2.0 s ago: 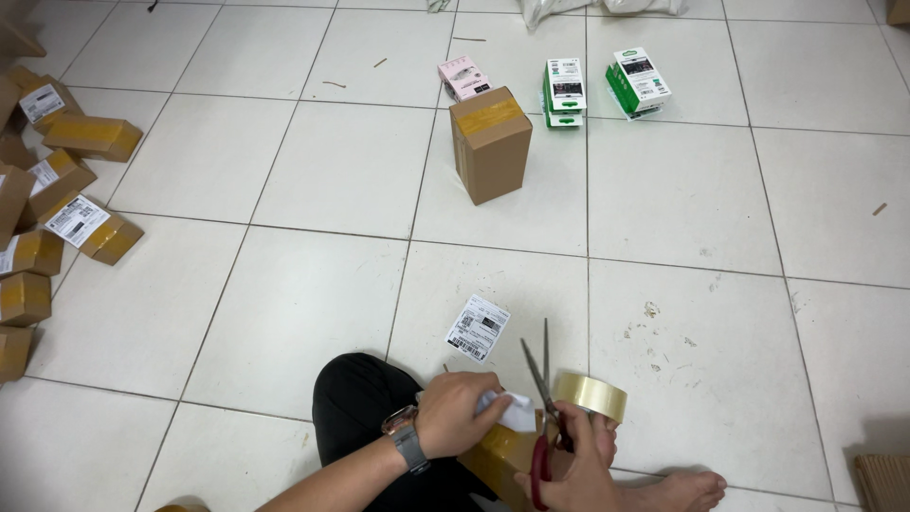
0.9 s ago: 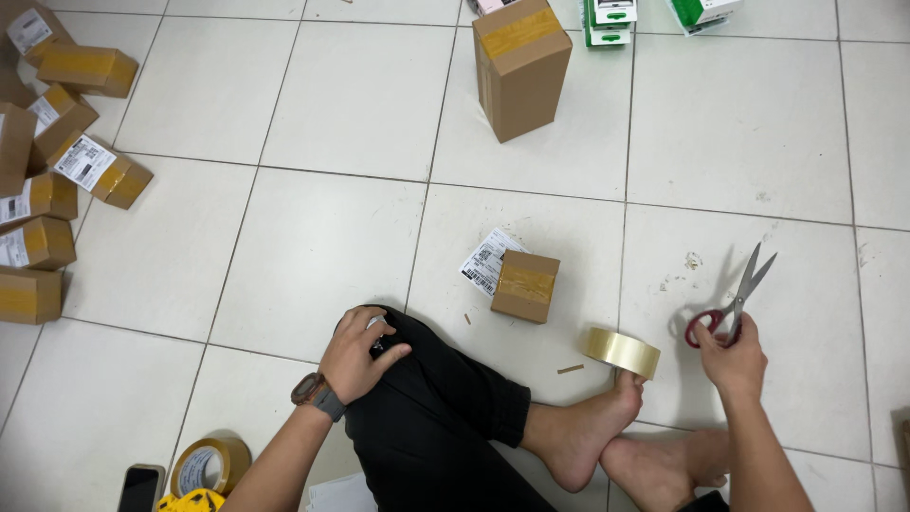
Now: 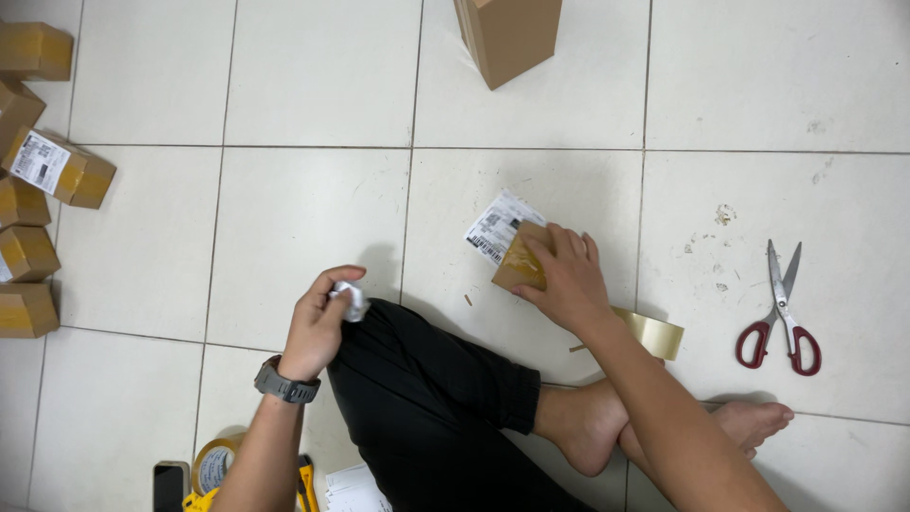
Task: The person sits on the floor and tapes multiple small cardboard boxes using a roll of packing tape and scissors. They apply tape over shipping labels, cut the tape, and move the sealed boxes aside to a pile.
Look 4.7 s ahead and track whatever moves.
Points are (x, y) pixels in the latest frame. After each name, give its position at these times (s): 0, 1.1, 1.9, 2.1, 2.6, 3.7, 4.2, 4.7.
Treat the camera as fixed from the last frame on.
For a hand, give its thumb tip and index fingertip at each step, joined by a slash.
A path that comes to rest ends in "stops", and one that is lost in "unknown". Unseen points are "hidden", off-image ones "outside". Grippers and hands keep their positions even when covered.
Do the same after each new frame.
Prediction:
red-handled scissors: (781, 313) (781, 313) (781, 313) (781, 313) (781, 313) (776, 323) (581, 400) (741, 305)
clear packing tape roll: (651, 336) (651, 336) (677, 317) (676, 312) (648, 302) (644, 343) stops
small cardboard box: (526, 259) (564, 283) (564, 283) (564, 283) (564, 283) (537, 322) (527, 322) (551, 311)
white shipping label: (500, 226) (538, 237) (567, 284) (570, 284) (567, 277) (541, 320) (531, 322) (550, 326)
left hand: (344, 298)/(358, 280) (517, 244)/(525, 205) (547, 273)/(535, 256) (548, 270)/(533, 251) (606, 287)/(599, 290) (538, 299)/(530, 273) (523, 296)/(519, 279) (545, 309)/(523, 255)
right hand: (516, 293)/(529, 240) (634, 300)/(658, 253) (676, 326)/(677, 323) (676, 324)/(676, 320) (632, 330)/(650, 303) (748, 355)/(789, 338) (575, 427)/(570, 416) (596, 344)/(611, 296)

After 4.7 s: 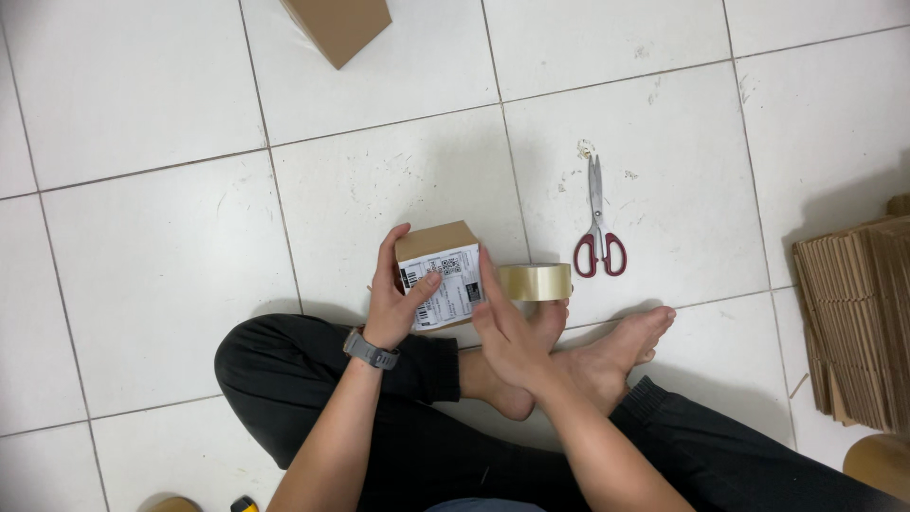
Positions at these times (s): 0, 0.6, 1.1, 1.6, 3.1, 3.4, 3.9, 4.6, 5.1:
clear packing tape roll: (536, 282) (518, 264) (495, 239) (523, 283) (526, 277) (526, 277) (526, 277) (526, 277) (531, 270)
small cardboard box: (439, 273) (442, 225) (442, 225) (460, 269) hidden hidden hidden hidden hidden
long cardboard box: (337, 28) (337, 28) (337, 28) (337, 28) (337, 28) outside (348, 207) (427, 233) (427, 233)
white shipping label: (442, 287) (441, 223) (441, 223) (459, 270) hidden hidden hidden hidden hidden
white shipping label: hidden hidden hidden hidden hidden hidden (337, 106) (347, 135) (419, 240)
left hand: (435, 273)/(404, 226) (491, 257)/(482, 252) (409, 236)/(399, 247) (445, 267)/(426, 233) (86, 142)/outside outside (337, 280)/(252, 196) (358, 158)/(354, 132) (424, 275)/(417, 228)
right hand: (483, 292)/(490, 244) (516, 280)/(525, 268) (484, 219)/(510, 238) (532, 250)/(541, 270) (367, 345)/(364, 311) (398, 328)/(384, 311) (435, 276)/(403, 262) (457, 301)/(470, 262) (528, 282)/(541, 269)

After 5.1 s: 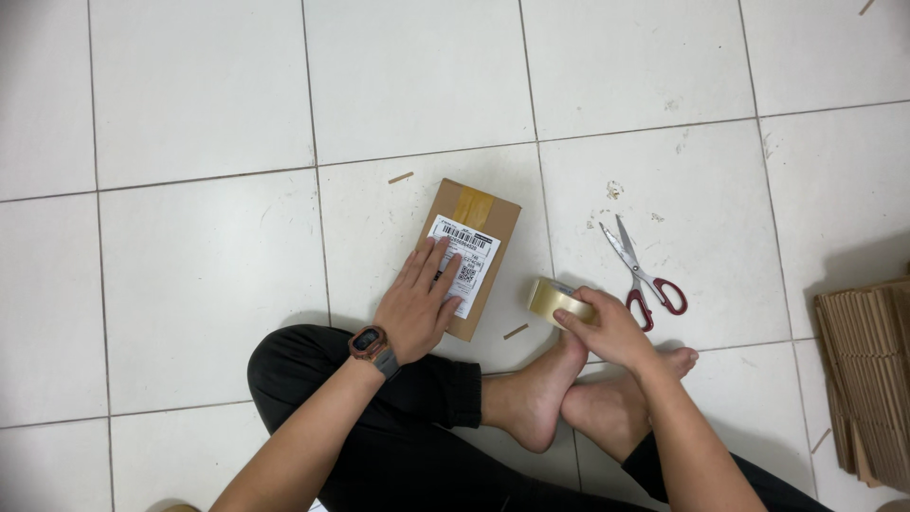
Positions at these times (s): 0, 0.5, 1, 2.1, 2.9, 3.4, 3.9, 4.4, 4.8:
red-handled scissors: (640, 276) (640, 276) (640, 276) (642, 285) (617, 275) (642, 270) (642, 270) (646, 283) (628, 333)
clear packing tape roll: (560, 303) (546, 285) (534, 275) (559, 307) (559, 307) (540, 318) (526, 300) (569, 320) (569, 320)
long cardboard box: (465, 259) (465, 259) (465, 259) (476, 306) (473, 253) (470, 245) (470, 245) (486, 269) (479, 265)
white shipping label: (459, 265) (461, 264) (464, 265) (473, 312) (475, 262) (466, 252) (466, 252) (485, 276) (476, 272)
left hand: (460, 299)/(457, 254) (465, 297)/(458, 250) (447, 228)/(451, 234) (458, 268)/(448, 262) (488, 217)/(472, 183) (517, 291)/(506, 296) (419, 246)/(420, 244) (458, 283)/(438, 256) (448, 276)/(445, 264)
right hand: (557, 314)/(569, 303) (537, 304)/(551, 297) (531, 281)/(548, 274) (629, 303)/(651, 284) (618, 301)/(624, 281) (541, 332)/(547, 325) (537, 296)/(540, 287) (613, 314)/(650, 289) (611, 372)/(613, 347)

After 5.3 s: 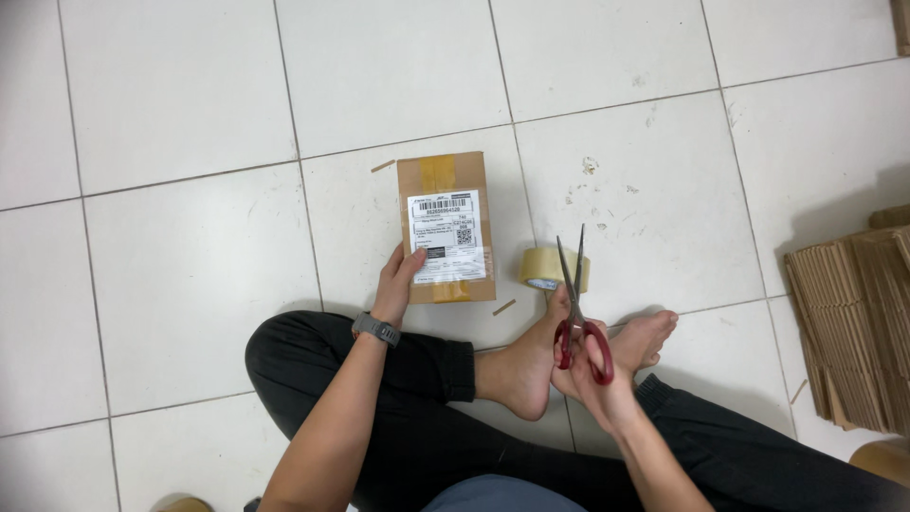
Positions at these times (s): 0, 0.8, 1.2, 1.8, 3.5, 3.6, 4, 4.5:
red-handled scissors: (576, 313) (593, 240) stops
clear packing tape roll: (555, 269) (525, 273) (598, 243) hidden hidden hidden hidden (709, 377)
long cardboard box: (445, 228) outside hidden hidden hidden hidden hidden hidden
pink product box with label: hidden outside outside outside outside outside (349, 79) hidden
stack of green-white product boxes: hidden outside outside outside outside outside (709, 144) (662, 219)
left hand: (423, 251)/(418, 239) outside (204, 234)/(195, 212) (409, 54)/(378, 25) outside outside (390, 123)/(359, 89) (527, 282)/(553, 287)
right hand: (585, 338)/(562, 330) (516, 285)/(519, 246) (602, 276)/(603, 264) (584, 61)/(617, 19) unknown

